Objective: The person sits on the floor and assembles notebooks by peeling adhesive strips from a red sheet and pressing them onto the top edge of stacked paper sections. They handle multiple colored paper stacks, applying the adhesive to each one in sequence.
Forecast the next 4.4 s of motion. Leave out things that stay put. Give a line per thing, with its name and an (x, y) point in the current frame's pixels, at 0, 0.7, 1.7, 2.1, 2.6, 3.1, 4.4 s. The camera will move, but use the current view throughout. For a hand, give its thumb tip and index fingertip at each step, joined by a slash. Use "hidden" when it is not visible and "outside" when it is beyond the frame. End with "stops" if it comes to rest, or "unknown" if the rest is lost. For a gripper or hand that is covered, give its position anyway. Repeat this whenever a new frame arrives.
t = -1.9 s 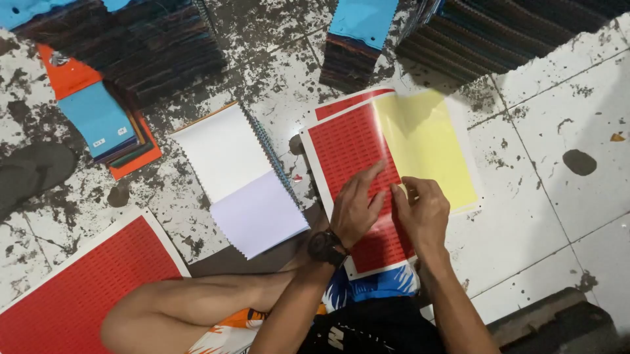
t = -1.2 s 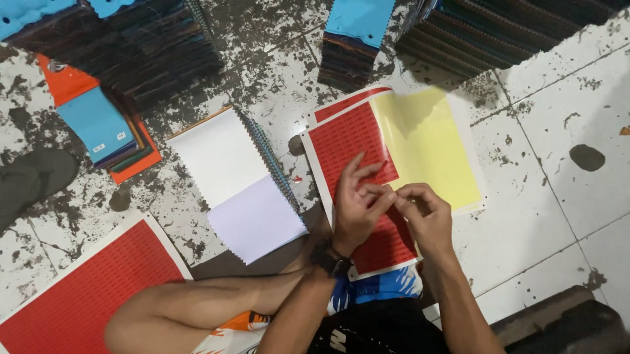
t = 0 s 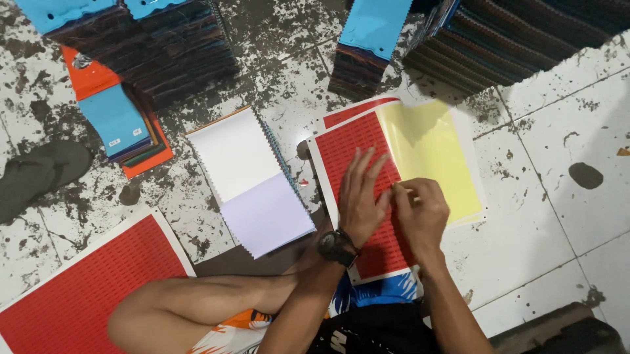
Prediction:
open fabric swatch book: (251, 185) (251, 185) (251, 185) (251, 185) (251, 185) (251, 185) (266, 178)
small red sticker: hidden hidden (391, 191) (368, 163) (357, 166) (273, 217) (196, 137)
small red sticker: hidden hidden hidden (355, 148) (350, 151) (230, 164) hidden
left hand: (390, 187)/(386, 154) (393, 190)/(357, 150) (385, 186)/(378, 147) (351, 174)/(328, 142) (316, 188)/(326, 148) (227, 226)/(285, 205) (206, 164)/(201, 141)
right hand: (397, 186)/(401, 184) (408, 198)/(408, 177) (394, 184)/(399, 183) (401, 195)/(401, 193) (356, 228)/(356, 232) (325, 198)/(320, 182) (217, 134)/(222, 133)

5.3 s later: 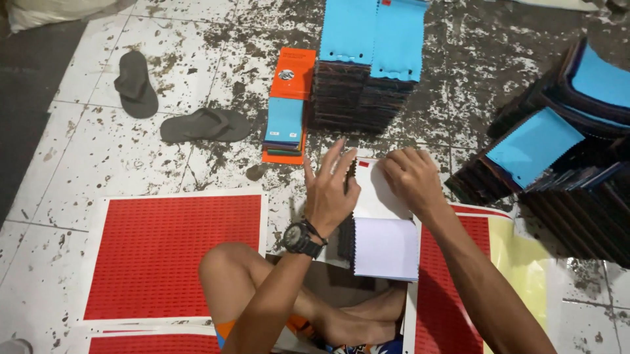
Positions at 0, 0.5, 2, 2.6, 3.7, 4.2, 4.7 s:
small red sticker: hidden hidden (346, 143) (353, 151) (345, 140) (363, 166) (363, 166)
left hand: (350, 178)/(354, 149) (334, 173)/(338, 159) (358, 168)/(355, 171) (360, 172)/(348, 132) (333, 147)/(341, 133) (343, 151)/(365, 162) (341, 169)/(347, 164)
right hand: (383, 166)/(384, 166) (383, 168)/(381, 168) (374, 177)/(367, 172) (372, 170)/(368, 170) (377, 173)/(376, 175) (372, 176)/(369, 171) (372, 173)/(368, 171)

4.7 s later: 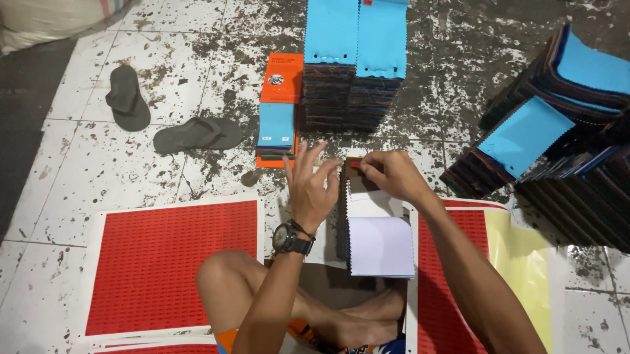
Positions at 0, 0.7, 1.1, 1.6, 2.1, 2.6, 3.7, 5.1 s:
small red sticker: hidden hidden (338, 153) (355, 166) (351, 160) hidden hidden hidden
left hand: (331, 170)/(338, 164) (329, 166)/(347, 158) (325, 174)/(332, 145) (333, 178)/(341, 148) (331, 174)/(349, 167) (325, 174)/(336, 144) (329, 177)/(342, 170) (354, 134)/(357, 127)
right hand: (363, 171)/(359, 170) (367, 166)/(368, 162) (372, 177)/(372, 180) (358, 177)/(357, 175) (357, 171)/(356, 170) (362, 168)/(367, 165) (358, 169)/(357, 171) (359, 181)/(350, 177)

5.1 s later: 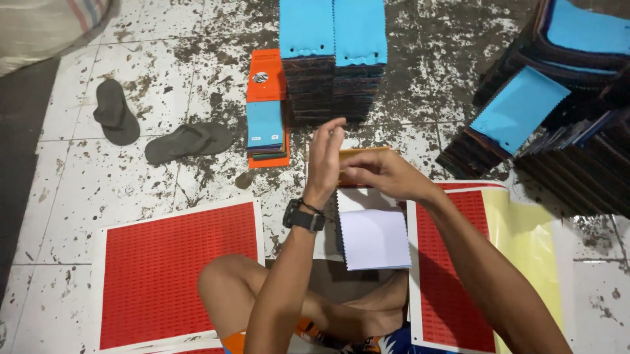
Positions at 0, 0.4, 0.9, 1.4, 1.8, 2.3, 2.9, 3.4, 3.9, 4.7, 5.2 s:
small red sticker: hidden (340, 173) (341, 157) (341, 156) hidden hidden hidden hidden hidden hidden hidden
left hand: (337, 126)/(341, 119) (327, 132)/(329, 124) (323, 166)/(331, 160) (326, 167)/(338, 161) (328, 170)/(338, 162) (312, 169)/(322, 157) (338, 178)/(349, 171) (340, 177)/(348, 175) (334, 192)/(322, 169) (455, 291)/(466, 292) (483, 290)/(482, 266)
right hand: (346, 174)/(337, 171) (347, 178)/(344, 176) (347, 162)/(345, 163) (347, 166)/(346, 163) (356, 159)/(359, 154) (360, 157)/(363, 158) (373, 178)/(362, 161) (396, 272)/(374, 252) (422, 210)/(419, 187) (488, 268)/(496, 258) (495, 270)/(500, 270)

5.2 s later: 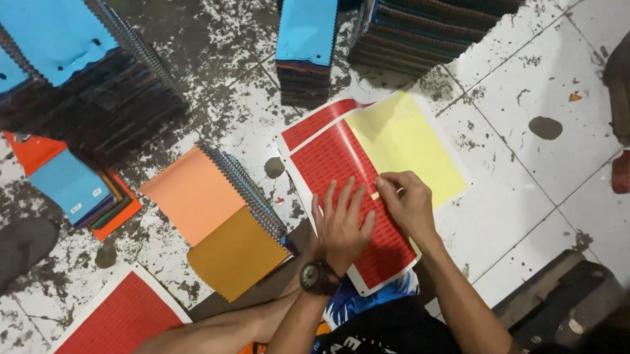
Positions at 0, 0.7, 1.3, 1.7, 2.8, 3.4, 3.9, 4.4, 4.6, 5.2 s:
small red sticker: hidden hidden hidden hidden hidden hidden (363, 163) (371, 158) (344, 140) (312, 95)
left hand: (374, 209)/(363, 188) (372, 206)/(368, 170) (382, 189)/(369, 171) (364, 184)/(362, 154) (358, 175)/(366, 138) (368, 174)/(330, 131) (356, 156)/(323, 113) (365, 163)/(323, 120) (355, 159)/(322, 122) (351, 152)/(337, 105)
right hand: (378, 182)/(382, 177) (374, 182)/(378, 173) (389, 186)/(385, 173) (368, 175)/(375, 168) (364, 172)/(371, 165) (373, 176)/(373, 164) (362, 168)/(368, 163) (378, 165)/(374, 157) (369, 169)/(370, 152) (357, 165)/(363, 160)

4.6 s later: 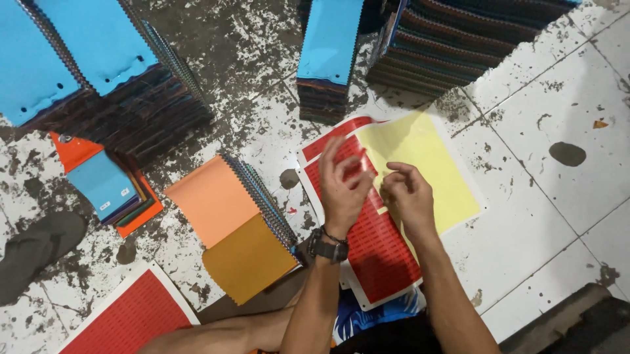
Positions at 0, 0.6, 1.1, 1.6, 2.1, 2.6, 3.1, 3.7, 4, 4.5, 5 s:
open fabric swatch book: (233, 229) (233, 229) (233, 229) (233, 229) (233, 229) (233, 229) (233, 229) (247, 223) (250, 220) (248, 222) (238, 231)
small red sticker: hidden (372, 173) (360, 150) (324, 182) (191, 229) (182, 231) (183, 194) (182, 186) (183, 186) hidden hidden
small red sticker: (360, 154) (332, 110) (329, 120) (291, 143) (143, 192) (106, 209) (127, 209) (151, 183) (149, 182) (142, 201) (178, 206)
small red sticker: hidden hidden hidden (279, 155) (118, 209) (73, 230) (98, 227) (128, 195) (127, 194) (112, 213) hidden
small red sticker: hidden hidden hidden (287, 262) (157, 304) hidden hidden hidden hidden hidden hidden
left hand: (370, 173)/(340, 137) (367, 167)/(356, 120) (334, 148)/(326, 121) (256, 203)/(317, 179) (106, 250)/(190, 223) (91, 254)/(176, 228) (160, 227)/(159, 210) (185, 215)/(188, 193) (186, 215)/(191, 193) (156, 232)/(126, 202) (162, 221)/(145, 190)
right hand: (384, 184)/(386, 167) (372, 180)/(378, 174) (376, 195)/(378, 195) (381, 159)/(393, 127) (287, 156)/(269, 141) (208, 224)/(204, 221) (199, 199)/(200, 198) (196, 191)/(197, 189) (208, 172)/(191, 164) (204, 176)/(201, 179) (191, 207)/(185, 197)

